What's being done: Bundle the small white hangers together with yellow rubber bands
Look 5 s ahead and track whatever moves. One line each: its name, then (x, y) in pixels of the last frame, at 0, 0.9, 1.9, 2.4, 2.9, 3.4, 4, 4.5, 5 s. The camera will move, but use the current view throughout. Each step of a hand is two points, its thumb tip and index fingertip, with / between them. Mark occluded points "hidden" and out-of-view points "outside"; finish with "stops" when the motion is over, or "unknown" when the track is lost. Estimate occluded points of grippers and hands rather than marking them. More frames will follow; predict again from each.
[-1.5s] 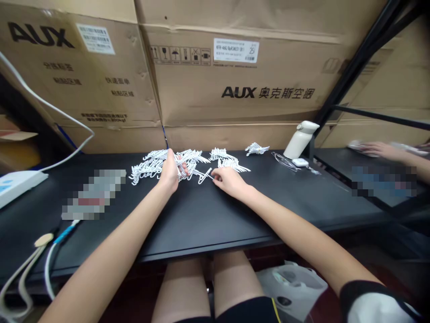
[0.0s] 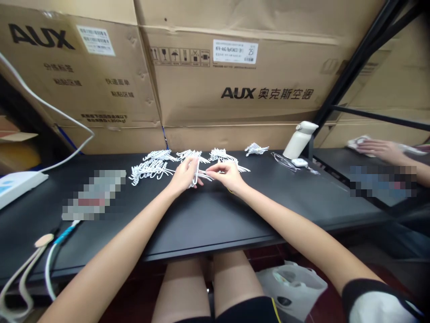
bunch of small white hangers: (193, 174) (194, 175) (198, 175) (195, 178) (196, 180) (196, 181) (199, 181) stops
left hand: (200, 159)/(201, 163) (201, 158)/(203, 167) (201, 159)/(208, 166) (200, 160)/(206, 171) (203, 161)/(204, 173) (205, 163)/(204, 176) (206, 161)/(206, 174) (206, 161)/(206, 172) (204, 158)/(203, 171)
right hand: (207, 174)/(207, 173) (205, 177)/(207, 176) (207, 174)/(208, 173) (204, 179)/(205, 180) (203, 180)/(205, 182) (202, 180)/(204, 183) (204, 174)/(209, 190) (202, 178)/(204, 191) (204, 172)/(206, 187)

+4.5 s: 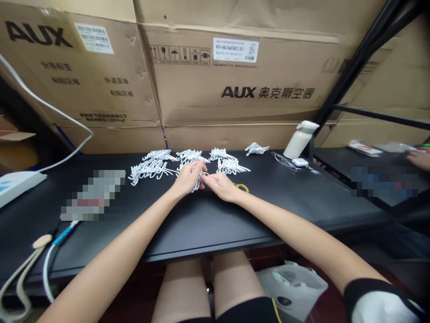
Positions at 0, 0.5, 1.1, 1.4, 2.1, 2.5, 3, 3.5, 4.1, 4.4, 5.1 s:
bunch of small white hangers: (198, 180) (199, 179) (182, 170) (183, 170) (188, 168) (188, 169) (190, 172) (194, 176) (195, 178) stops
small white hanger: hidden hidden hidden (202, 173) (211, 158) (199, 169) (196, 171) hidden hidden hidden hidden
left hand: (206, 160)/(206, 171) (204, 158)/(203, 171) (174, 148)/(182, 157) (177, 148)/(184, 158) (195, 156)/(195, 167) (194, 156)/(195, 167) (196, 157)/(198, 167) (199, 158)/(202, 164) (202, 160)/(201, 169) (202, 161)/(203, 169) (208, 164)/(207, 167)
right hand: (202, 178)/(204, 191) (204, 172)/(206, 187) (198, 192)/(198, 173) (211, 180)/(206, 177) (219, 162)/(216, 162) (210, 170)/(206, 171) (206, 173)/(206, 171) (206, 175)/(206, 175) (201, 179)/(203, 179) (202, 179)/(204, 181) (203, 173)/(210, 188)

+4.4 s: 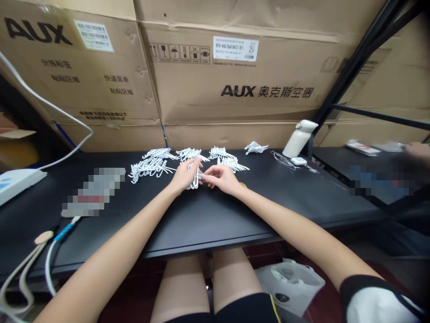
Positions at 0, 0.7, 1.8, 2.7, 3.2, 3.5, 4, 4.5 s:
bunch of small white hangers: (196, 177) (198, 177) (196, 177) (197, 179) (196, 179) (196, 179) (197, 178) (178, 163)
left hand: (201, 159)/(202, 167) (207, 162)/(207, 166) (201, 159)/(207, 170) (207, 161)/(206, 173) (211, 168)/(207, 177) (211, 168)/(206, 178) (210, 168)/(206, 178) (178, 141)/(182, 153)
right hand: (201, 177)/(203, 179) (203, 171)/(209, 186) (202, 178)/(202, 188) (202, 183)/(202, 190) (200, 185)/(203, 192) (201, 185)/(202, 192) (202, 185)/(202, 191) (204, 170)/(204, 176)

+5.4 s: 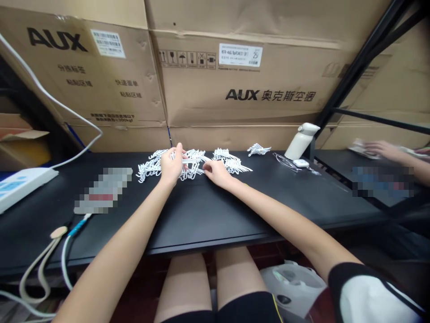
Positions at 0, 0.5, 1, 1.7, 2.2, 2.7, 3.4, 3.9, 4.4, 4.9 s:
bunch of small white hangers: (182, 164) (184, 164) (185, 166) (186, 167) (188, 167) (190, 168) (187, 167) (188, 170) stops
left hand: (182, 143)/(186, 154) (185, 145)/(188, 156) (191, 150)/(191, 160) (189, 148)/(191, 157) unknown
right hand: (207, 171)/(202, 172) (202, 176)/(203, 177) (202, 173)/(202, 174) (198, 176)/(201, 171) (204, 177)/(200, 167) (201, 178)/(204, 172) (209, 172)/(206, 171) (209, 174)/(202, 169) (198, 181)/(201, 171) (205, 180)/(206, 174)

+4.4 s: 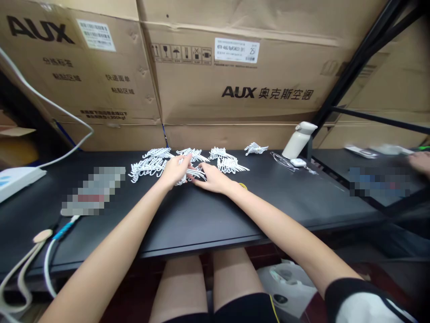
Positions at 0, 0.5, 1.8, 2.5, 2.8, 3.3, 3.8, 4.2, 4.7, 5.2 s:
small white hanger: hidden (204, 180) (202, 160) (196, 165) (193, 167) hidden hidden hidden hidden hidden
right hand: (194, 181)/(197, 171) (200, 180)/(202, 173) (207, 165)/(210, 167) (200, 167)/(204, 170) (198, 168)/(199, 172) (197, 172)/(202, 176) (194, 175)/(200, 179) (192, 179)/(199, 183) stops

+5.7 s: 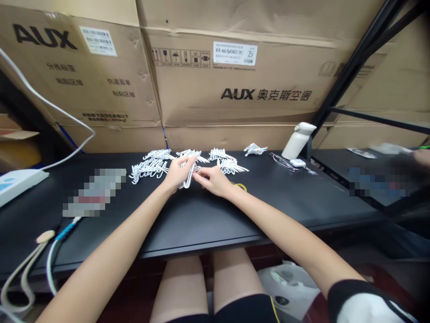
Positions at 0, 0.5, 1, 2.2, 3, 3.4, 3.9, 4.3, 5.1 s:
bunch of small white hangers: (189, 175) (189, 175) (189, 175) (188, 173) (177, 169) (178, 169) (179, 168) (184, 169) (183, 169)
small white hanger: hidden hidden hidden hidden hidden hidden (207, 160) (203, 151) (195, 165)
left hand: (197, 157)/(196, 168) (198, 157)/(196, 169) (198, 157)/(197, 169) (196, 160)/(193, 168) (179, 151)/(180, 157) (181, 151)/(182, 158) (185, 152)/(184, 159) (192, 155)/(189, 164) (189, 154)/(188, 165)
right hand: (194, 176)/(199, 184) (194, 176)/(199, 185) (194, 177)/(201, 185) (199, 166)/(200, 177) (202, 177)/(201, 178) (202, 176)/(199, 176) (215, 167)/(210, 168) (211, 157)/(208, 159) (204, 165)/(201, 167)

